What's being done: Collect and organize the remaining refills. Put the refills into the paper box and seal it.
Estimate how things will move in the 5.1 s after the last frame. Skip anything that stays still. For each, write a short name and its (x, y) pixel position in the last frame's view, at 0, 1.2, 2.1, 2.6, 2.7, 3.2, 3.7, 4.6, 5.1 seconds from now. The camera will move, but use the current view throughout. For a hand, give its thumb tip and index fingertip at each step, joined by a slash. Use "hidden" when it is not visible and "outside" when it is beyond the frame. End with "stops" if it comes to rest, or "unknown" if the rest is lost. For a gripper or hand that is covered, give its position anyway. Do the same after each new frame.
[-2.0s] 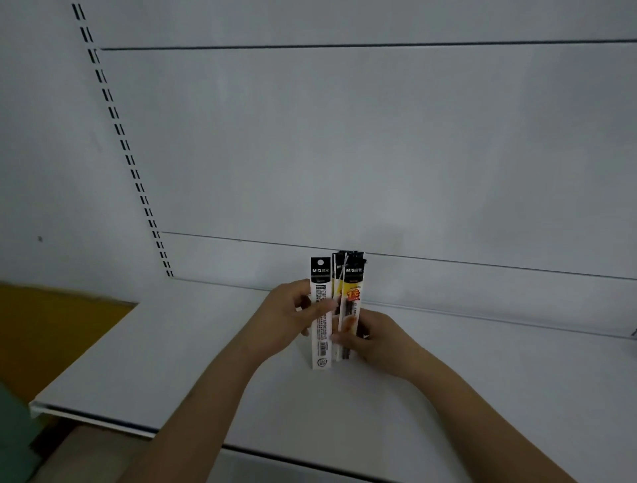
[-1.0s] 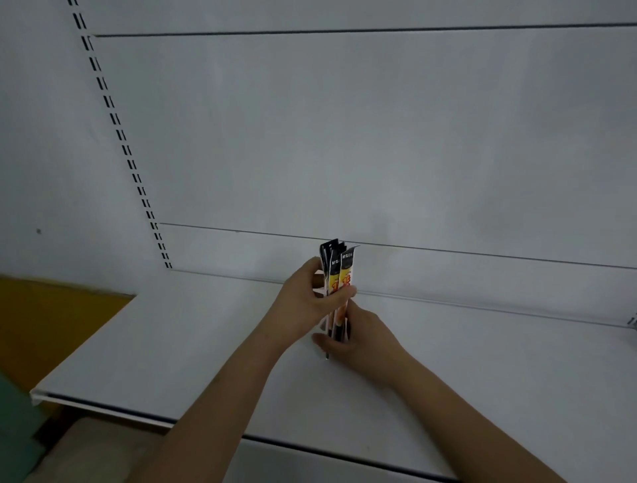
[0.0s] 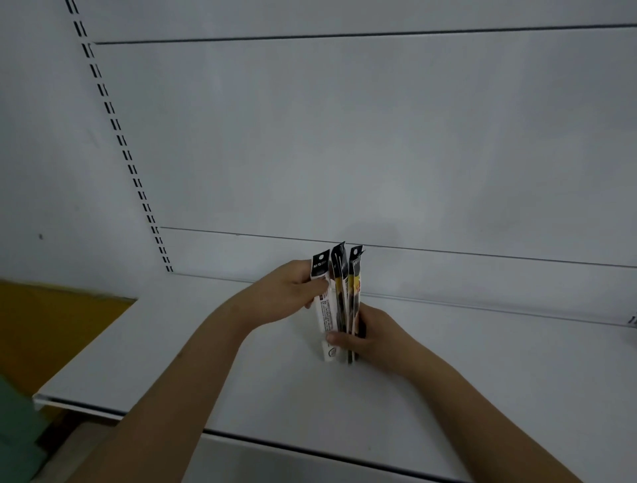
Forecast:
bundle of packaged pen refills: (339, 303) (352, 305) (434, 322) outside outside outside outside outside outside
left hand: (324, 280)/(331, 292) (365, 294)/(365, 275) (458, 287)/(458, 282) outside outside outside outside outside outside
right hand: (323, 332)/(333, 320) (324, 341)/(332, 336) (435, 345)/(414, 344) outside outside outside outside outside outside

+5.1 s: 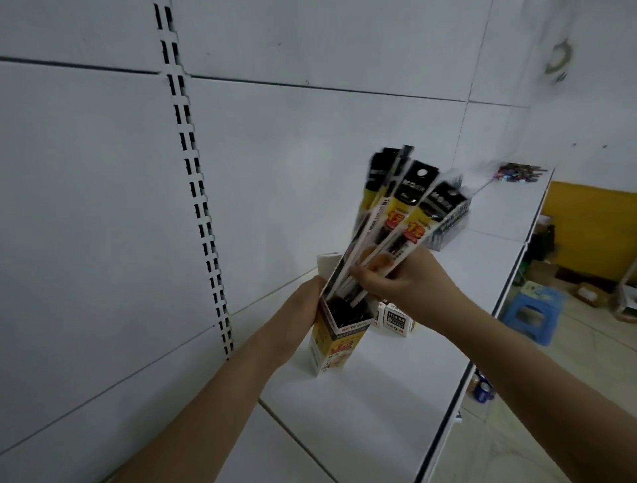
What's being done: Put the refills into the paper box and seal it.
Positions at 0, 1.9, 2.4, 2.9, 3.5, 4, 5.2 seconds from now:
bundle of packaged pen refills: (391, 227) (388, 218) (376, 240) (395, 241) (353, 267) (343, 266) (312, 273)
yellow and white refill box: (338, 334) hidden hidden (311, 373) (309, 372) (307, 367) (308, 363)
right hand: (352, 267)/(351, 263) (335, 248)/(335, 261) (333, 254)/(319, 263) (350, 283)/(342, 263) (319, 328)/(302, 294) (307, 322)/(290, 296) (309, 262)/(311, 254)

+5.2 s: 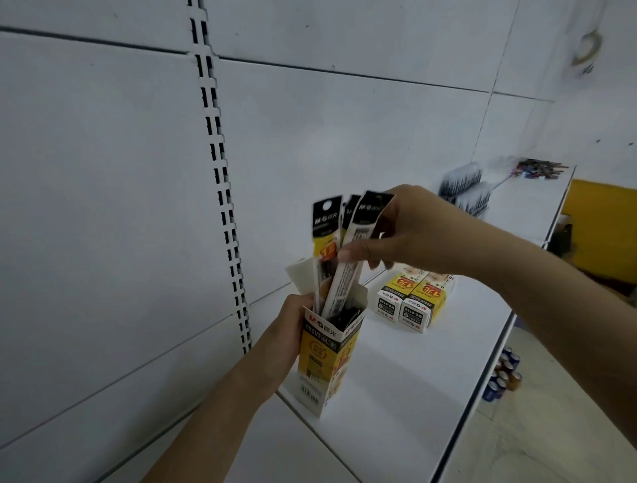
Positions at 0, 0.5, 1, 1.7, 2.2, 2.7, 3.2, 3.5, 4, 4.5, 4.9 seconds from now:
bundle of packaged pen refills: (339, 264) (316, 269) (318, 268) (330, 272) (327, 284) (310, 289) (313, 304) (320, 304) (324, 318) stops
yellow and white refill box: (327, 355) (315, 364) (315, 364) (323, 366) (319, 368) (315, 370) (321, 373) (321, 373) (329, 371) (332, 374) (331, 376)
left hand: (310, 295)/(344, 293) (311, 268)/(319, 247) (317, 274)/(323, 257) (281, 280)/(302, 271) (287, 282)/(297, 277) (288, 286)/(299, 284) (301, 298)/(311, 278) (298, 299)/(309, 263) (306, 292)/(342, 311) (294, 302)/(331, 313) (296, 303)/(345, 325)
right hand: (338, 252)/(338, 244) (333, 260)/(320, 236) (311, 244)/(311, 239) (317, 244)/(315, 240) (307, 287)/(305, 288) (313, 294)/(310, 274) (312, 315)/(309, 315) (323, 297)/(308, 270) (318, 296)/(317, 295) (331, 283)/(315, 283) (353, 318)/(352, 339)

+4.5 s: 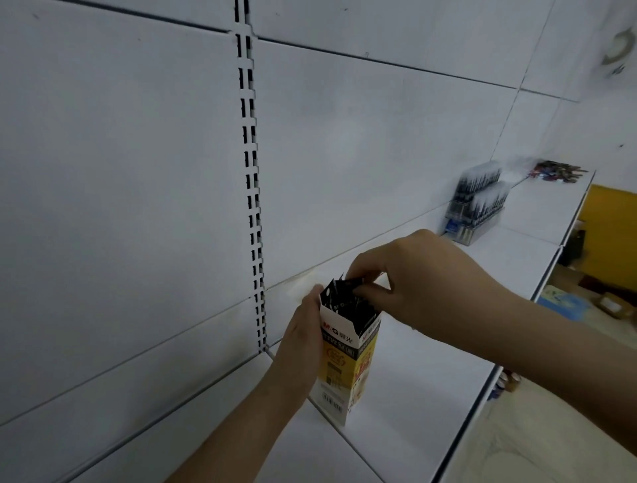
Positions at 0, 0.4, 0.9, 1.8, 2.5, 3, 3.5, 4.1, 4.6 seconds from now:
bundle of packaged pen refills: (348, 303) (347, 307) (360, 313) (359, 320) (363, 306) hidden hidden hidden hidden
yellow and white refill box: (347, 361) (347, 363) (352, 367) (349, 367) (349, 362) (348, 366) (351, 370) (353, 371) (356, 373)
left hand: (313, 288)/(348, 302) (315, 290)/(363, 315) (325, 291)/(370, 309) (318, 288)/(382, 308) (338, 285)/(371, 278) (357, 306)/(368, 293) (357, 306)/(370, 298) (375, 314)/(393, 293) (380, 328)/(401, 290)
right hand: (355, 272)/(337, 271) (375, 308)/(371, 328) (367, 303)/(342, 313) (356, 345)/(329, 307) (376, 301)/(365, 278) (385, 312)/(362, 299) (386, 314)/(377, 313) (372, 312)/(361, 303) (387, 308)/(374, 306)

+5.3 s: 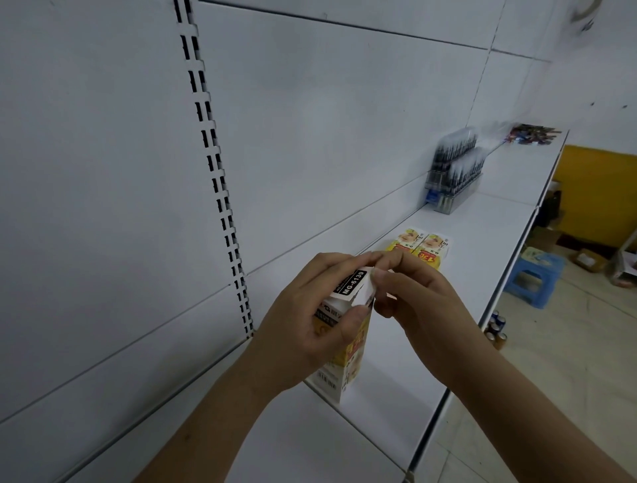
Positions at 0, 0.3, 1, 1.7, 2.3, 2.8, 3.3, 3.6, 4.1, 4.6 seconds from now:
yellow and white refill box: (343, 342) (343, 341) (346, 341) (343, 337) (348, 326) (384, 257) (385, 229) (390, 235) (380, 239) (378, 242)
yellow and white refill box: (402, 245) (402, 245) (402, 245) (402, 245) (402, 245) (402, 245) (402, 245) (402, 245) (451, 220) (479, 219)
yellow and white refill box: (428, 253) (428, 253) (428, 253) (428, 253) (428, 253) (428, 253) (428, 253) (428, 253) (422, 264) (420, 265)
left hand: (359, 297)/(373, 250) (353, 295)/(366, 257) (356, 288)/(371, 260) (336, 275)/(364, 256) (357, 278)/(350, 234) (361, 281)/(334, 233) (382, 247)/(363, 232) (383, 252)/(370, 250) (378, 257)/(343, 256) (418, 285)/(381, 255)
right hand: (373, 274)/(374, 285) (373, 283)/(371, 288) (373, 284)/(373, 291) (346, 324)/(359, 282) (332, 369)/(354, 335) (423, 261)/(424, 217) (407, 219)/(399, 218) (426, 213)/(411, 210) (413, 224)/(397, 241) (399, 243)/(382, 224)

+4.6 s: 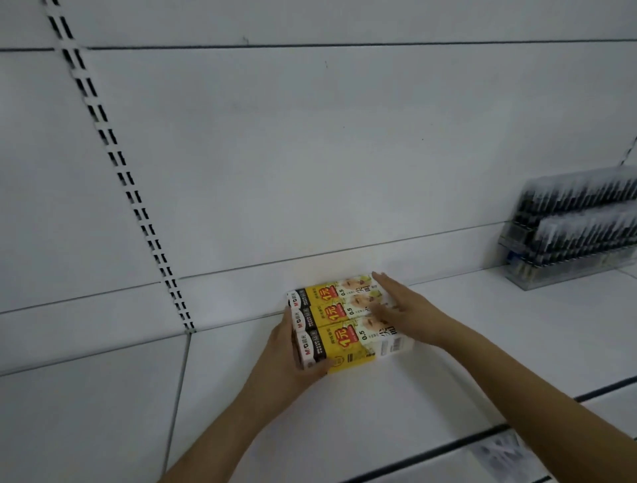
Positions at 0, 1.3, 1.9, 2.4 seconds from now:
yellow and white refill box: (333, 292) (346, 335) (350, 283) (348, 276)
yellow and white refill box: (343, 310) (326, 363) (321, 289) (325, 289)
yellow and white refill box: (354, 340) (286, 364) (283, 292) (284, 289)
left hand: (341, 362)/(319, 307) (322, 378)/(272, 329) (311, 322)/(287, 297) (300, 341)/(275, 303)
right hand: (366, 302)/(372, 272) (325, 351)/(326, 332) (339, 307)/(342, 285) (342, 310)/(348, 288)

